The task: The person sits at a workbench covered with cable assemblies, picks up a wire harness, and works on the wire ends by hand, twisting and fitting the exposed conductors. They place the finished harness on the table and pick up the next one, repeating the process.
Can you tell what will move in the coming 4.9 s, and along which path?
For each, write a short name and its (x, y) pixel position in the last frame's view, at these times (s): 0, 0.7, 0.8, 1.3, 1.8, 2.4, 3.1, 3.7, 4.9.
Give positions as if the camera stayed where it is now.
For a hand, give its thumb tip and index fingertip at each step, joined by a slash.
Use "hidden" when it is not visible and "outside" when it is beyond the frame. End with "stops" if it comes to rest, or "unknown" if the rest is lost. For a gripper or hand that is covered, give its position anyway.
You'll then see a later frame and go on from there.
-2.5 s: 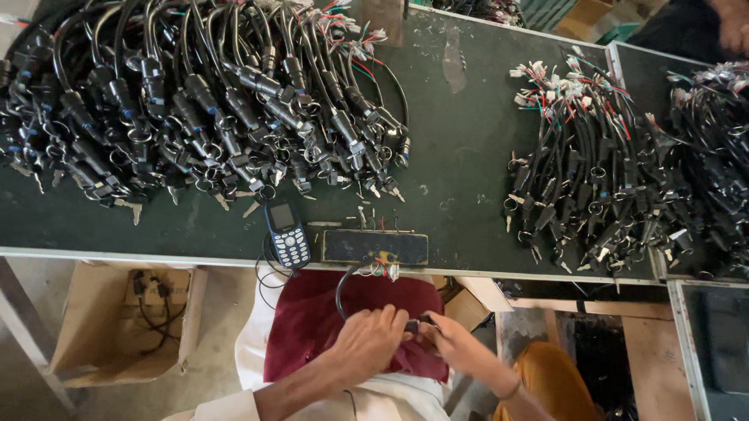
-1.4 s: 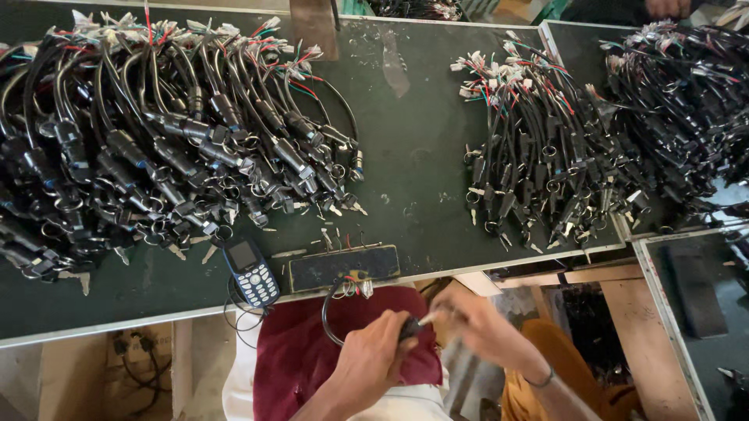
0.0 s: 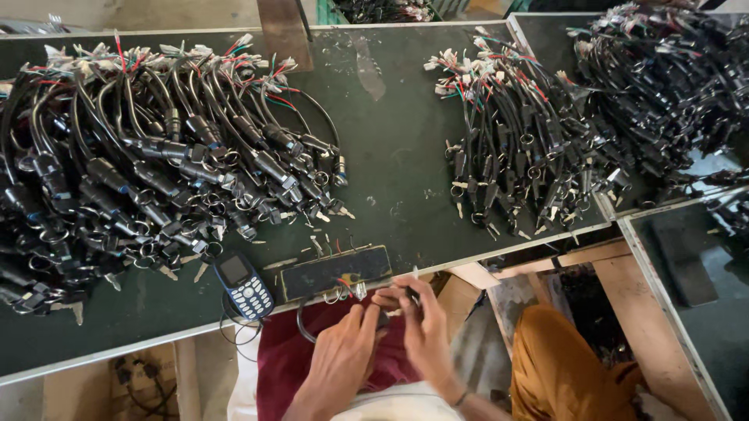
black ignition switch wire harness: (325, 330) (337, 328) (337, 331) (402, 298) (388, 343) (287, 235) (193, 133) stops
black ignition switch wire harness: hidden hidden hidden hidden hidden hidden hidden (534, 107) (355, 301)
small metal pick tool: hidden hidden hidden hidden (459, 278) (488, 266) hidden hidden hidden
left hand: (381, 338)/(375, 316) (388, 341)/(380, 332) (391, 351)/(384, 336) (406, 303)/(422, 303) (391, 366)/(413, 341) (178, 190)/(179, 120) (361, 352)/(374, 328) (375, 351)/(386, 332) (352, 295)/(370, 294)
right hand: (405, 297)/(398, 283) (411, 330)/(401, 314) (411, 337)/(410, 329) (501, 252)/(488, 256) (463, 262)/(450, 269) (481, 236)/(466, 240) (537, 106)/(553, 99) (537, 97)/(529, 101) (389, 275)/(371, 269)

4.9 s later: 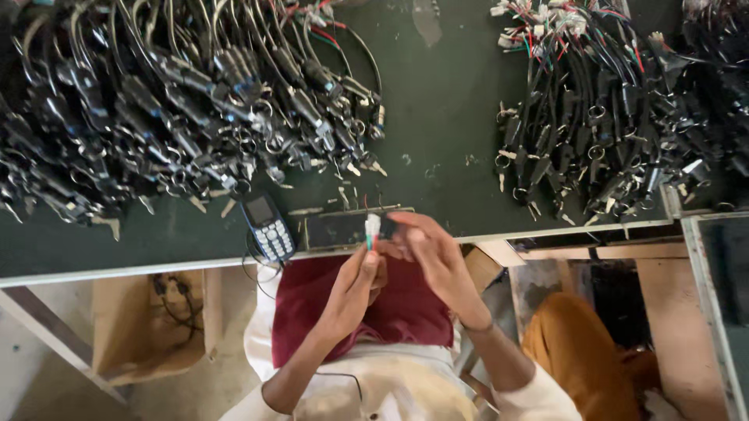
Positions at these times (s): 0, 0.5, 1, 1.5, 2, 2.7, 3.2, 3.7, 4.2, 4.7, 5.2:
black ignition switch wire harness: (374, 260) (362, 276) (365, 275) (365, 289) (366, 287) (360, 293) (362, 297) (359, 301) (357, 302) (361, 305) (362, 287)
small metal pick tool: hidden hidden (394, 252) (406, 274) (410, 270) (405, 278) (406, 277) (404, 281) (405, 288) (406, 287) hidden
left hand: (372, 254)/(391, 255) (367, 268)/(379, 273) (369, 277)/(379, 273) (380, 282)/(386, 281) (375, 284)/(381, 284) (377, 283)/(378, 286) (376, 290)/(378, 289) (377, 290)/(373, 297) (375, 291)/(374, 298) (379, 295)/(380, 302) (374, 264)/(370, 274)
right hand: (413, 239)/(395, 231) (401, 247)/(396, 249) (399, 258)/(385, 256) (381, 271)/(370, 276) (386, 266)/(376, 268) (380, 272)/(374, 273) (382, 273)/(382, 276) (383, 273)/(383, 277) (385, 278)/(387, 286) (385, 283)/(387, 288) (408, 273)/(398, 272)

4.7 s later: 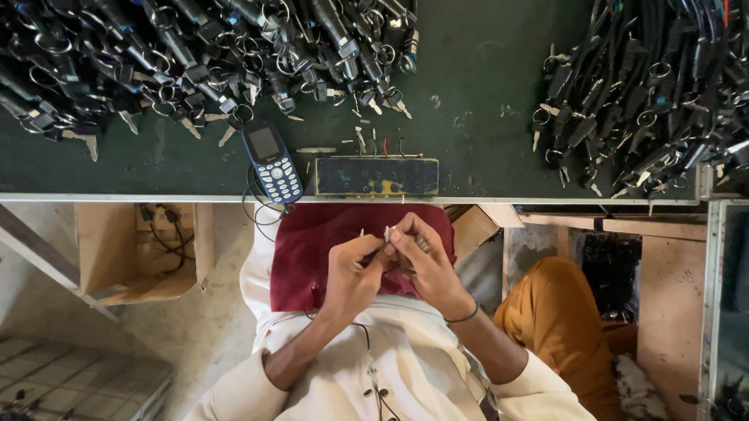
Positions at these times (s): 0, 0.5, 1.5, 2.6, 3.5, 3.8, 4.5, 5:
black ignition switch wire harness: (370, 256) (370, 237) (367, 241) (370, 267) (360, 264) (360, 255) (371, 236) (342, 232)
left hand: (389, 248)/(389, 255) (386, 215)/(381, 224) (375, 207)/(373, 212) (375, 220)/(368, 229) (359, 209)/(356, 219) (360, 206)/(359, 218) (357, 215)/(360, 209) (384, 267)/(390, 244)
right hand: (397, 235)/(398, 241) (421, 227)/(409, 225) (395, 205)/(387, 220) (385, 206)/(380, 211) (383, 206)/(378, 210) (387, 237)/(383, 236) (397, 249)/(394, 230) (412, 250)/(407, 250)

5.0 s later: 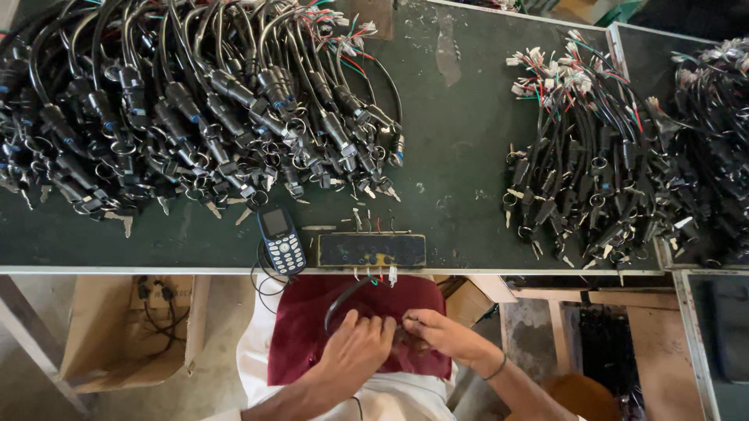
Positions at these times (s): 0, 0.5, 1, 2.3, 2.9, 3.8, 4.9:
black ignition switch wire harness: (339, 309) (338, 317) (346, 326) (342, 329) outside hidden hidden
black ignition switch wire harness: hidden hidden hidden hidden hidden (551, 163) (389, 305)
left hand: (380, 344)/(385, 320) (393, 350)/(389, 339) (411, 347)/(403, 328) (406, 349)/(398, 329) outside (343, 349)/(357, 333) (378, 267)/(399, 247)
right hand: (407, 326)/(402, 327) (415, 339)/(418, 339) (519, 283)/(517, 253) (426, 331)/(423, 290) (560, 320)/(540, 301) (559, 143)/(570, 152) (372, 333)/(366, 330)

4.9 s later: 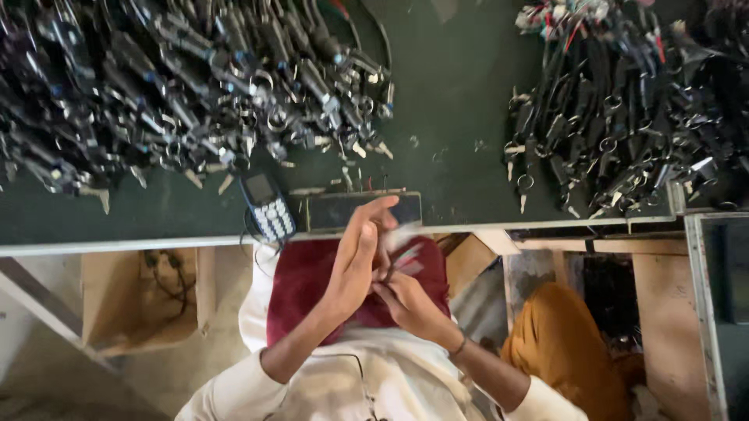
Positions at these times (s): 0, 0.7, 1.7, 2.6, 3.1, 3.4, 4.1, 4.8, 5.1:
black ignition switch wire harness: (386, 263) (377, 269) (376, 267) (380, 271) (376, 266) (378, 272) (369, 276) (365, 284) (363, 285)
small metal pick tool: hidden hidden hidden (443, 263) (433, 259) (431, 260) (419, 270) stops
left hand: (371, 226)/(392, 204) (390, 264)/(398, 264) (379, 257)/(385, 248) (386, 262)/(391, 252) (396, 263)/(396, 251) (400, 269)/(401, 264) (382, 268)/(387, 265) (384, 273)/(384, 275) (381, 272)/(383, 279)
right hand: (372, 291)/(366, 288) (412, 238)/(403, 234) (424, 251)/(407, 254) (417, 242)/(401, 235) (409, 247)/(395, 244) (403, 251)/(390, 246) (394, 256)/(383, 254) (393, 258)/(385, 260) (398, 260)/(389, 265)

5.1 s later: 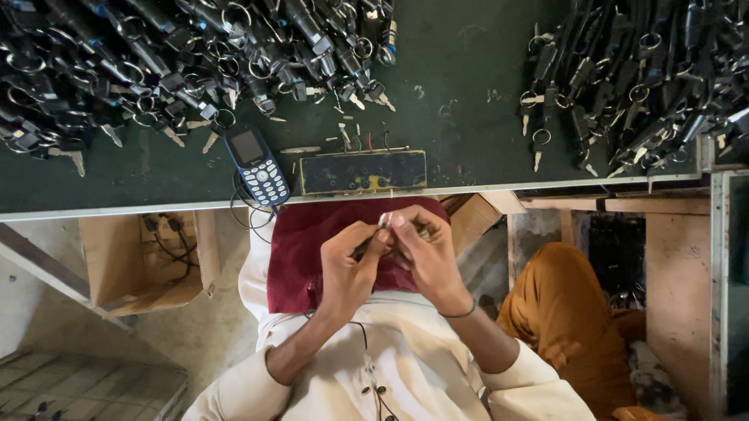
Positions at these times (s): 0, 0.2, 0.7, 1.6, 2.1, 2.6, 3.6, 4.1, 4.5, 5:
black ignition switch wire harness: (364, 247) (358, 254) (372, 265) (376, 266) (377, 266) (374, 266) (376, 263) (370, 263) (370, 261) (368, 257)
left hand: (383, 233)/(385, 240) (373, 238)/(377, 242) (369, 210)/(369, 217) (373, 215)/(370, 214) (371, 210)/(368, 207) (369, 203)/(366, 205) (362, 213)/(358, 221) (358, 205)/(355, 216) (353, 207)/(349, 225) (355, 203)/(359, 215)
right hand: (401, 220)/(392, 225) (382, 229)/(375, 224) (416, 220)/(404, 219) (398, 213)/(395, 222) (389, 207)/(387, 222) (387, 202)/(382, 207) (378, 203)/(372, 207) (377, 204)/(372, 207) (376, 202)/(371, 203) (401, 235)/(385, 239)

